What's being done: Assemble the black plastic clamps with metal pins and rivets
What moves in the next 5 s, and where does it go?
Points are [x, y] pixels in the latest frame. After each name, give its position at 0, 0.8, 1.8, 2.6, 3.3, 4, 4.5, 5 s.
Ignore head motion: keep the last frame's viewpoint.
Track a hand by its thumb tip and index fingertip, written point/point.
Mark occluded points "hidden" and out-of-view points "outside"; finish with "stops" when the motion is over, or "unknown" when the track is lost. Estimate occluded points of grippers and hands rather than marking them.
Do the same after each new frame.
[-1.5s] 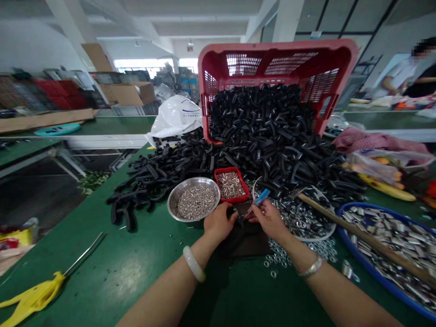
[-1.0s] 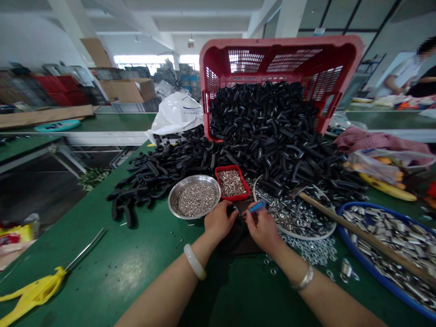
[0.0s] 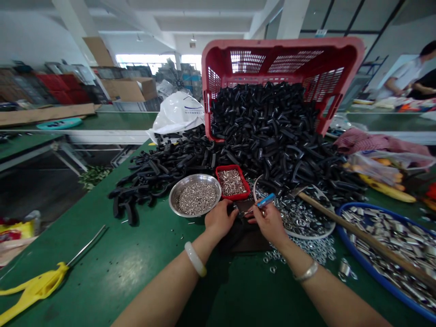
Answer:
small blue-handled tool: [264, 201] [258, 201] [233, 173] stops
left hand: [236, 209]/[231, 203] [236, 210]/[230, 203] [200, 199]/[199, 199] [203, 199]/[203, 199] [236, 213]/[237, 212] [235, 213]/[235, 213] [236, 213]/[234, 213] [243, 206]/[240, 212]

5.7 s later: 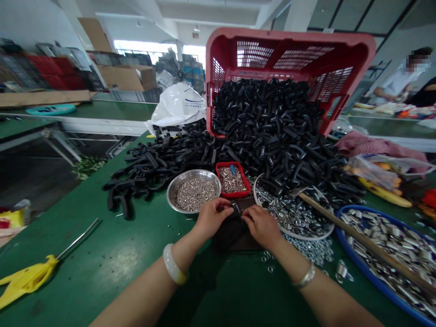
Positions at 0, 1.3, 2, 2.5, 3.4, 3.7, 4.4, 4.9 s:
wooden-handled hammer: [354, 232] [354, 232] [354, 232] [364, 231] [322, 260] [319, 257] [308, 255] [301, 254]
black two-handled clamp: [236, 227] [240, 224] [242, 224] [241, 224] [248, 225] [248, 224] [239, 226] [238, 224]
left hand: [231, 208]/[231, 206] [240, 212]/[243, 212] [240, 213]/[242, 213] [237, 214]/[244, 208] [240, 235]/[246, 218] [240, 235]/[245, 218] [237, 234]/[233, 210] [236, 234]/[234, 209]
right hand: [244, 216]/[244, 218] [251, 233]/[242, 219] [252, 232]/[244, 219] [312, 222]/[305, 207] [343, 289]/[328, 256] [347, 285]/[330, 253] unknown

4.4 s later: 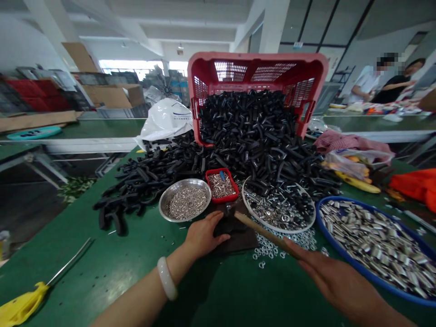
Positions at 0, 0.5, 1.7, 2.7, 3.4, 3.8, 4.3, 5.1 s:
wooden-handled hammer: [288, 243] [283, 243] [345, 222] stops
black two-handled clamp: [228, 224] [227, 223] [144, 252] stops
black plastic clamp handle: hidden hidden hidden hidden hidden hidden [233, 168] [237, 187]
small metal sleeve: [324, 253] [324, 253] hidden [288, 237] [276, 223] [269, 216] [272, 219] [276, 219]
left hand: [228, 233]/[224, 211] [227, 233]/[225, 210] [269, 262]/[270, 252] [289, 232]/[280, 235] [281, 231]/[274, 234] [209, 174]/[208, 171] [232, 170]/[231, 163] [237, 187]/[234, 185]

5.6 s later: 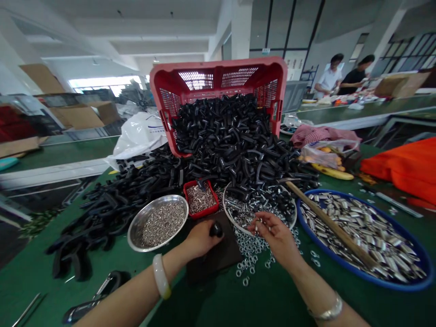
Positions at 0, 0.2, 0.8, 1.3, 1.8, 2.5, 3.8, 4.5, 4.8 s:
black plastic clamp handle: [215, 232] [227, 242] [226, 262] [224, 263] [215, 253] [222, 253] [217, 247] [208, 252] [202, 241]
small metal sleeve: [258, 222] [245, 223] [233, 226] [234, 231] [228, 228] [222, 225] [215, 225] [213, 218] [205, 217]
left hand: [226, 236]/[219, 233] [238, 243]/[231, 243] [241, 245]/[236, 251] [246, 259]/[237, 256] [216, 225]/[224, 237] [222, 224]/[227, 236] [219, 222]/[222, 230] [206, 223]/[215, 235] [192, 225]/[210, 235]
right hand: [257, 223]/[256, 216] [246, 224]/[245, 217] [233, 227]/[232, 221] [232, 231]/[233, 227] [232, 207]/[230, 208] [224, 231]/[224, 226] [264, 199]/[264, 195] [220, 242]/[212, 231] [213, 258]/[198, 244]

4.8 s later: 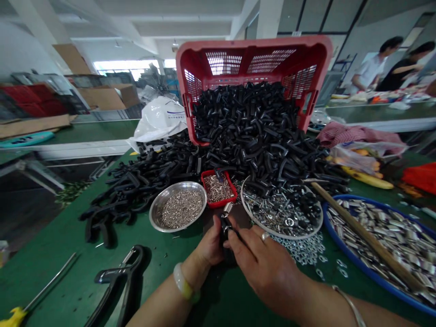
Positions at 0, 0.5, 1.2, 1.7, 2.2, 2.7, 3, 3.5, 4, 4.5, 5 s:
black plastic clamp handle: [225, 233] [228, 230] [228, 223] [228, 225] [228, 227] [229, 228] [226, 225] [228, 239] [229, 229] [225, 230] [225, 230]
small metal sleeve: [228, 208] [221, 207] [222, 207] [224, 209] [229, 211] [242, 224] [245, 218] [244, 225] stops
left hand: [216, 215]/[232, 227] [229, 211]/[233, 218] [227, 210]/[227, 219] [229, 211]/[229, 221] [243, 228]/[237, 229] [234, 242]/[226, 218] [232, 234]/[227, 217] [233, 249]/[233, 230] [234, 242]/[227, 220] [218, 194]/[217, 191] [224, 193]/[222, 193]
right hand: [242, 252]/[225, 235] [238, 219]/[238, 218] [233, 217]/[237, 217] [236, 213]/[238, 228] [241, 219]/[241, 236] [242, 226]/[242, 222] [247, 223]/[241, 217] [244, 221]/[241, 225] [246, 225]/[245, 223] [307, 213]/[307, 209] [346, 225]/[353, 227]

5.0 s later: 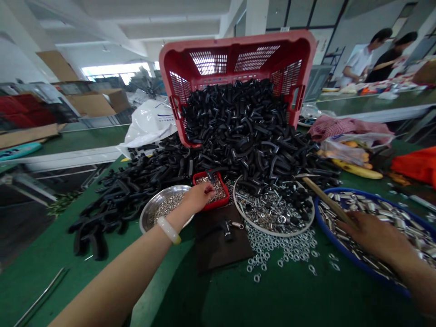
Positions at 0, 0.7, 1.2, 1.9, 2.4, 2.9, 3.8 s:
wooden-handled hammer: [346, 219] [344, 212] [282, 255] [314, 231] [328, 219] stops
black plastic clamp handle: [219, 232] [222, 232] [220, 232] [222, 230] [236, 230] [226, 244] [226, 245]
black plastic clamp handle: hidden hidden hidden hidden hidden [190, 174] [205, 243]
left hand: [215, 194]/[213, 195] [229, 217]/[225, 218] [229, 246]/[221, 222] [230, 243]/[218, 220] [243, 244]/[228, 225] [188, 175]/[194, 173] [201, 214]/[215, 220]
right hand: [337, 218]/[344, 219] [340, 219]/[348, 210] [298, 269]/[281, 239] [315, 242]/[309, 221] [235, 213]/[233, 217] [227, 220]/[227, 226] [221, 228]/[221, 225]

